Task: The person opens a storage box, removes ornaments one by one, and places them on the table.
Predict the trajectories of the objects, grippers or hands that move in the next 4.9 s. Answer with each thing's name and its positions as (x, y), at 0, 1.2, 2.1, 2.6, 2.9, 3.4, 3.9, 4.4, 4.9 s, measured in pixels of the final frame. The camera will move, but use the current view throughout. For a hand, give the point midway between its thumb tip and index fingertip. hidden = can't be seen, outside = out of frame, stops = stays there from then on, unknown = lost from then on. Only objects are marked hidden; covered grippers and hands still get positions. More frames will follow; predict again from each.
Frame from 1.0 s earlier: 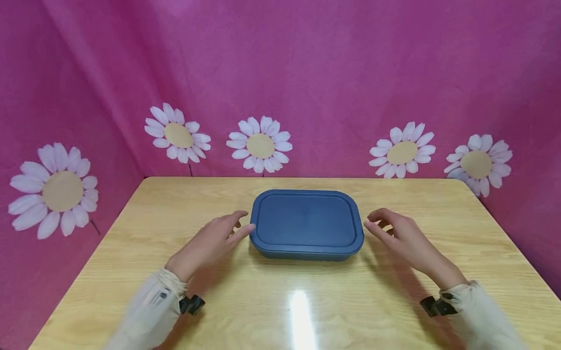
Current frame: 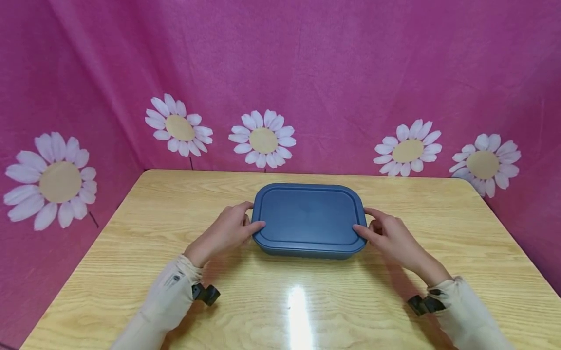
blue box lid: (309, 216) (312, 218) (313, 260) (314, 304) stops
left hand: (266, 213) (261, 209) (256, 249) (254, 291) (256, 294) (260, 286) (257, 242) (265, 226) (267, 229)
right hand: (356, 217) (364, 220) (371, 261) (374, 295) (371, 295) (369, 290) (374, 244) (359, 231) (358, 233)

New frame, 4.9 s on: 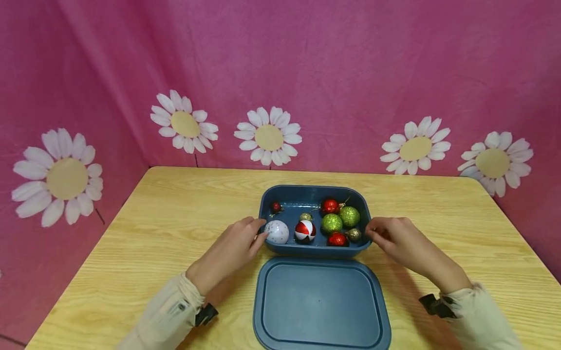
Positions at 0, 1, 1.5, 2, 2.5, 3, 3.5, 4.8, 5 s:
shiny red ball ornament: (337, 240) (337, 240) (328, 240) (332, 237) (355, 217) (382, 200) (396, 202) (400, 211) (400, 212)
left hand: (272, 228) (274, 213) (275, 214) (274, 213) (277, 215) stops
right hand: (365, 232) (338, 232) (333, 237) (335, 233) (358, 214) (381, 201) (396, 202) (402, 207) (403, 205)

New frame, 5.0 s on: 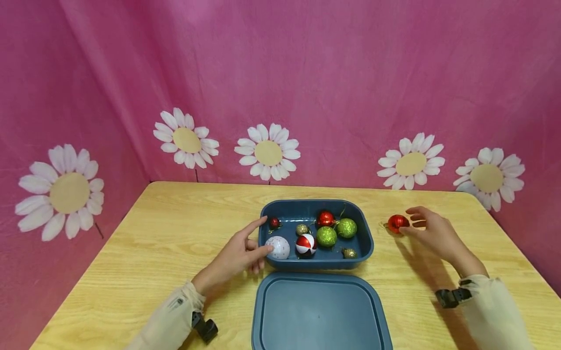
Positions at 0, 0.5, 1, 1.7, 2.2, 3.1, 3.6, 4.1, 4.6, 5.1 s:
green glitter ball ornament: (346, 228) (346, 228) (346, 228) (339, 235) (339, 233) (337, 230) (337, 227) (360, 209) (365, 213) (384, 201)
green glitter ball ornament: (326, 236) (326, 236) (326, 236) (326, 236) (326, 236) (326, 236) (326, 236) (351, 227) (348, 226) (341, 218)
right hand: (400, 218) (386, 214) (341, 228) (336, 230) (336, 229) (335, 228) (336, 226) (359, 208) (360, 209) (380, 194)

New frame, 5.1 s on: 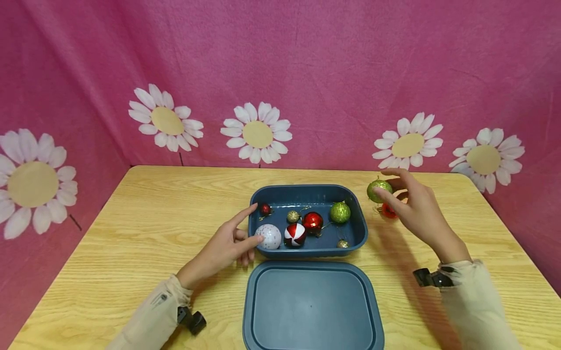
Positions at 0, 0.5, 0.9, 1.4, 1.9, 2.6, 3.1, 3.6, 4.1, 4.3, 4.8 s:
green glitter ball ornament: (380, 191) (376, 200) (372, 207) (373, 207) (361, 204) stops
shiny red ball ornament: (313, 223) (313, 223) (313, 223) (313, 223) (313, 223) (313, 223) (324, 234) (327, 235) stops
right hand: (375, 182) (374, 197) (369, 203) (371, 203) (372, 198) (325, 216) (322, 224) (321, 225) (322, 224) (323, 226) (326, 226)

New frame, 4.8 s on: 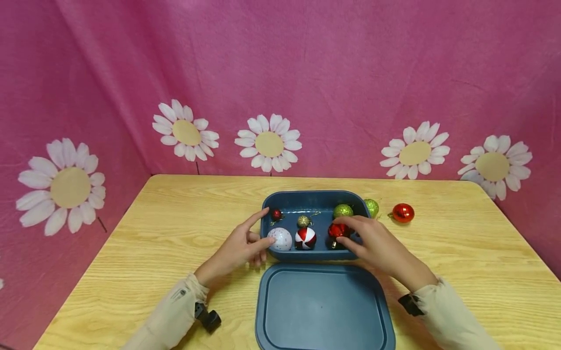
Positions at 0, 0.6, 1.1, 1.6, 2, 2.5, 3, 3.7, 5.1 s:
shiny red ball ornament: (338, 231) (354, 231) (397, 208) (393, 222) (390, 225) stops
right hand: (335, 229) (351, 231) (392, 210) (388, 222) (391, 224) (394, 221) (372, 221) (325, 217) (298, 234)

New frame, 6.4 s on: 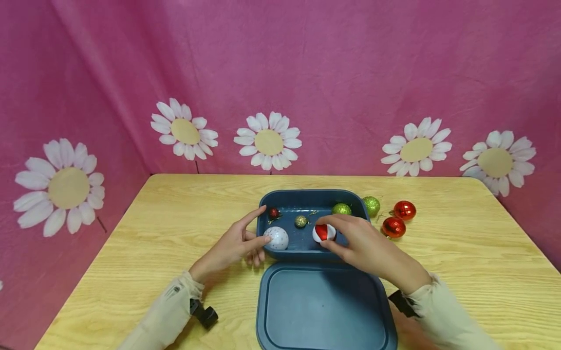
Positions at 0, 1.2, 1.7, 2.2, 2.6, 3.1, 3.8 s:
red and white striped ball ornament: (324, 232) (400, 217) (420, 222) (411, 225) stops
right hand: (320, 232) (393, 215) (412, 220) (404, 226) (408, 222) (408, 220) (386, 218)

